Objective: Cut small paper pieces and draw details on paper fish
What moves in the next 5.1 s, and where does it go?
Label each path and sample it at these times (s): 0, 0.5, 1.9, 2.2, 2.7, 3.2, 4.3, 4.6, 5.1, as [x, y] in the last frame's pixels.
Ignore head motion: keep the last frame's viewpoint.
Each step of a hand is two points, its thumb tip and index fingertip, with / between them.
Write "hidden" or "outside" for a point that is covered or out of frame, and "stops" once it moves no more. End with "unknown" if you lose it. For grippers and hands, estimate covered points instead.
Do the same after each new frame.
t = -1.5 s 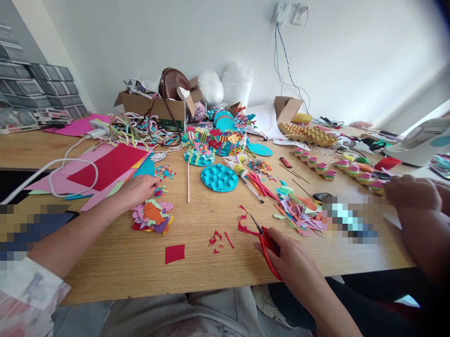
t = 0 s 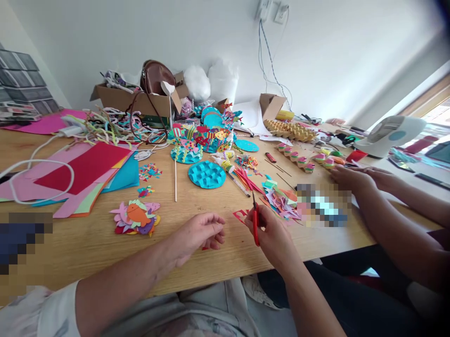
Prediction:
red-handled scissors: [255, 219] [255, 228] [260, 259] [254, 257] [253, 253] [261, 237] [248, 230] [241, 256] [240, 257]
irregular red paper scrap: [240, 215] [239, 227] [236, 224] [238, 226] [240, 234] [234, 235] [225, 236] [223, 236] [225, 239]
left hand: [229, 226]/[226, 225] [238, 226]/[234, 219] [234, 216]/[232, 223] [239, 221]/[237, 226] [243, 226]/[241, 233] [238, 224]/[233, 228] [230, 227]/[228, 233] [227, 224]/[227, 230] [230, 228]/[230, 235]
right hand: [247, 217]/[250, 221] [247, 223]/[248, 227] [248, 251]/[263, 269] [239, 245]/[250, 263] [239, 245]/[243, 262] [247, 229]/[253, 242] [232, 224]/[238, 231] [225, 250]/[234, 260] [223, 248]/[232, 260]

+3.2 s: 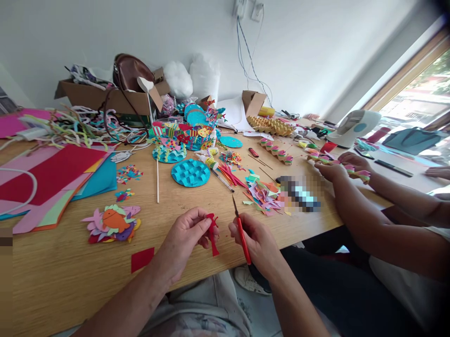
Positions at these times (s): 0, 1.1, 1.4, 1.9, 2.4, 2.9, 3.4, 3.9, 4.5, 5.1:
red-handled scissors: [241, 230] [227, 225] [222, 251] [220, 252] [224, 254] [223, 250] [214, 226] [216, 221] [208, 247] [207, 248]
irregular red paper scrap: [212, 231] [203, 233] [201, 233] [203, 236] [204, 226] [200, 229] [198, 230] [185, 212] [180, 211] [180, 211]
left hand: [216, 220]/[213, 225] [209, 223]/[208, 230] [206, 221]/[206, 227] [209, 225]/[209, 231] [206, 225]/[206, 230] [201, 226]/[198, 230] [201, 231]/[201, 230] [201, 219]/[197, 221] [196, 217]/[193, 218] [196, 220]/[193, 220]
right hand: [227, 224]/[234, 235] [211, 221]/[218, 227] [205, 247]/[216, 256] [203, 246]/[213, 256] [207, 249]/[229, 260] [212, 251]/[233, 259] [203, 230]/[209, 230] [198, 220]/[206, 223] [192, 241]/[208, 249] [192, 242]/[212, 253]

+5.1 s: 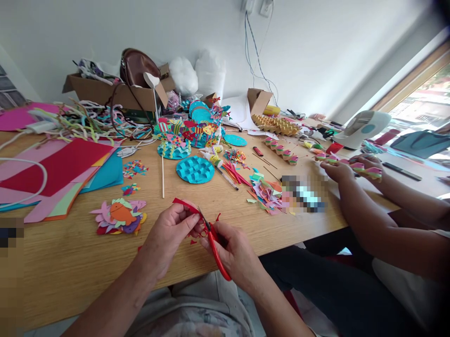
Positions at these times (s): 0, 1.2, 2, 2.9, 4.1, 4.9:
red-handled scissors: [214, 243] [216, 249] [217, 249] [239, 216] [218, 242] [219, 244]
irregular red paper scrap: [188, 206] [200, 202] [213, 216] stops
left hand: [203, 216]/[200, 215] [201, 219]/[200, 227] [201, 218]/[199, 222] [209, 215]/[204, 219] [204, 213]/[204, 218] [206, 219]/[206, 223]
right hand: [199, 237]/[218, 248] [198, 243]/[211, 251] [200, 243]/[221, 253] [222, 218]/[228, 218] [202, 238]/[213, 246] [205, 243]/[223, 249]

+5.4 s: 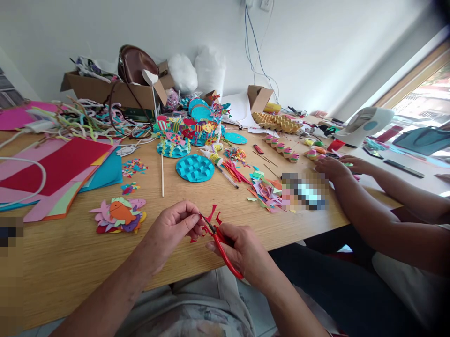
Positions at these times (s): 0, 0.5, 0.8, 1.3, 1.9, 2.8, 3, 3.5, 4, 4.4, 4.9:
red-handled scissors: [220, 244] [225, 218] [213, 213] [215, 212] [211, 240] [216, 237] [223, 234] [233, 230] [240, 216] [227, 230] [246, 220]
tiny red paper cutout: [200, 216] [194, 213] [198, 217] [199, 218] [195, 212] [190, 213] [160, 194] [128, 187] hidden hidden hidden
left hand: [203, 216]/[201, 220] [199, 213]/[195, 220] [203, 219]/[199, 224] [205, 220]/[200, 224] [200, 211]/[198, 215] [193, 212]/[190, 217] [161, 195]/[157, 199] [127, 187]/[126, 193] [138, 186]/[143, 188] [182, 257]/[196, 254] [190, 252]/[205, 243]
right hand: [206, 242]/[228, 250] [210, 222]/[215, 222] [201, 218]/[206, 216] [197, 215]/[206, 216] [197, 235]/[213, 243] [205, 235]/[223, 243] [214, 233]/[226, 239] [228, 226]/[233, 234] [239, 218]/[240, 220] [231, 234]/[229, 234] [247, 219]/[245, 220]

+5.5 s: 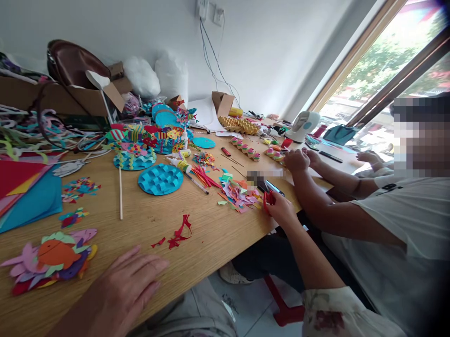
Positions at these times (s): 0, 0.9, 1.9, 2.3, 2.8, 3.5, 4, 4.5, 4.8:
red-handled scissors: [267, 198] [270, 197] [257, 219] [232, 226] [252, 225] [209, 244] [206, 262] [197, 257] [196, 255]
curved yellow paper scrap: hidden [258, 202] [236, 213] [218, 221] [227, 211] [187, 218] [175, 214] [188, 223] [188, 222]
left hand: [156, 274]/[173, 270] [167, 282]/[180, 277] [175, 272]/[190, 270] [178, 273]/[194, 270] [191, 244]/[194, 229] [190, 234]/[194, 231] [171, 231]/[171, 232] [176, 233]/[179, 236] [177, 232]/[179, 238]
right hand: [264, 203]/[265, 201] [261, 200]/[264, 200] [243, 219]/[247, 218] [230, 226]/[232, 230] [230, 221]/[235, 224] [189, 243]/[196, 244] [190, 260]/[207, 266] [183, 255]/[202, 262] [181, 254]/[202, 261]

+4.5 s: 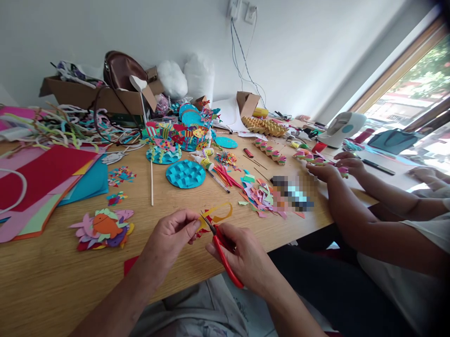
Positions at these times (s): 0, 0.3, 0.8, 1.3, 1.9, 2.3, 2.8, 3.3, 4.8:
red-handled scissors: [220, 248] [219, 246] [232, 220] [208, 225] [234, 220] [231, 222] [224, 223] [220, 249] [235, 221]
curved yellow paper scrap: [214, 215] [214, 214] [208, 228] [206, 226] [214, 217] [213, 215] [206, 213] [207, 215] [197, 216]
tiny yellow paper cutout: hidden hidden [193, 213] [188, 220] hidden hidden hidden hidden [176, 210]
left hand: [203, 222]/[205, 225] [204, 221]/[205, 227] [197, 214]/[194, 217] [186, 222]/[187, 222] [209, 233]/[211, 228] [207, 227]/[209, 234] [198, 223]/[201, 231] [196, 223]/[196, 232] [170, 212]/[176, 215]
right hand: [207, 244]/[224, 253] [205, 242]/[225, 253] [220, 221]/[228, 225] [212, 230]/[211, 228] [214, 223]/[224, 220] [212, 222]/[219, 222] [208, 220]/[217, 226] [203, 247]/[217, 256] [240, 218]/[242, 223]

